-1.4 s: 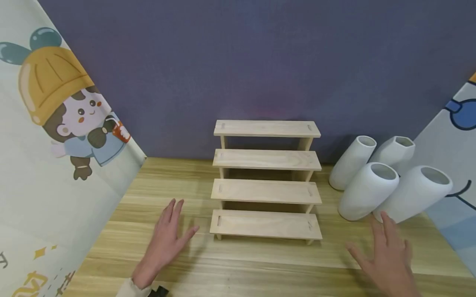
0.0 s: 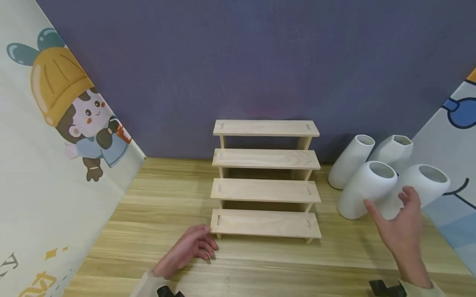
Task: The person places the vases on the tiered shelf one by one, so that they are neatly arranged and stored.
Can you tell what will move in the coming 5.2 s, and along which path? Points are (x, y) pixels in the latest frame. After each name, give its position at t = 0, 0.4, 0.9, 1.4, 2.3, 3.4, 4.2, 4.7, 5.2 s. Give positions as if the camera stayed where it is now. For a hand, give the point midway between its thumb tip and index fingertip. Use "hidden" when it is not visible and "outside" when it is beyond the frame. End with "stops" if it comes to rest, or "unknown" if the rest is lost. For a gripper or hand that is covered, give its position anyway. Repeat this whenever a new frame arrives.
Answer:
white rounded ceramic vase: (367, 190) (367, 190) (367, 189) (367, 189) (366, 189) (371, 186) (370, 176) (356, 175) (355, 175)
right hand: (393, 196) (382, 189) (379, 184) (376, 181) (375, 181) (378, 178) (375, 167) (359, 167) (357, 167)

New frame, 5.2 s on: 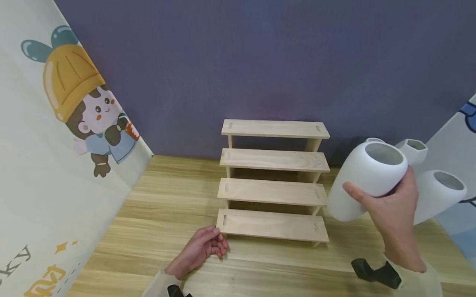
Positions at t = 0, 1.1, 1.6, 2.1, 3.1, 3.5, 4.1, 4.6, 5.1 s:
white rounded ceramic vase: (367, 180) (351, 163) (338, 165) (326, 165) (305, 168) (299, 170) (282, 173) (271, 177) (261, 182)
right hand: (369, 172) (350, 157) (339, 158) (324, 158) (305, 160) (298, 161) (281, 166) (270, 170) (259, 175)

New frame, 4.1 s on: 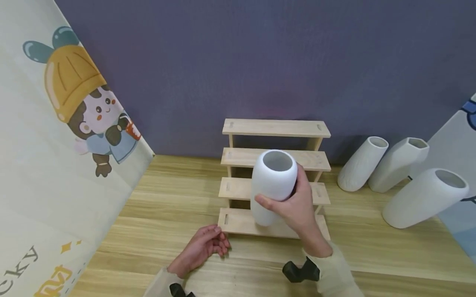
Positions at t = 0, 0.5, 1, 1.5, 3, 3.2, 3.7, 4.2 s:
white rounded ceramic vase: (273, 186) (262, 190) (252, 194) (245, 195) (238, 198) stops
right hand: (273, 179) (261, 182) (251, 186) (244, 188) (240, 193) (250, 193) (282, 186) (311, 182)

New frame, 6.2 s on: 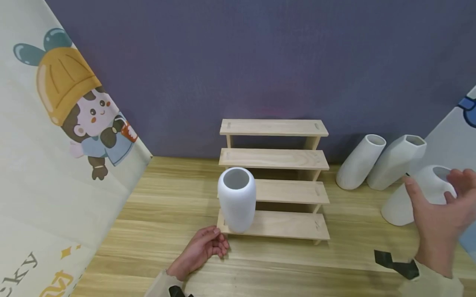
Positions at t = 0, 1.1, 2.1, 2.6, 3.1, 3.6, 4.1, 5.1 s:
right hand: (442, 175) (453, 181) (441, 186) (436, 187) (435, 188) (436, 187) (444, 187) (443, 179)

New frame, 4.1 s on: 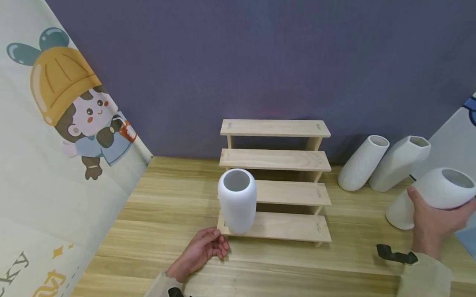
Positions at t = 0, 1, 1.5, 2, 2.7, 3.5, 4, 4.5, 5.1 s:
taller white rounded ceramic vase: (432, 197) (434, 192) (434, 190) (433, 189) (432, 186) (423, 184) (420, 184) (414, 184) (404, 184)
right hand: (448, 190) (449, 182) (447, 179) (447, 177) (444, 174) (430, 174) (424, 175) (416, 175) (406, 176)

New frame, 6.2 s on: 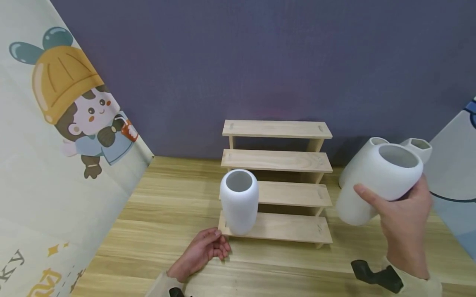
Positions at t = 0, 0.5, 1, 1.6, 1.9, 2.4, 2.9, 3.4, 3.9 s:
taller white rounded ceramic vase: (379, 183) (366, 181) (347, 189) (326, 184) (318, 182) (305, 179) (292, 174) (282, 171) (273, 170)
right hand: (380, 175) (365, 174) (347, 181) (324, 175) (316, 173) (304, 168) (291, 164) (283, 161) (273, 161)

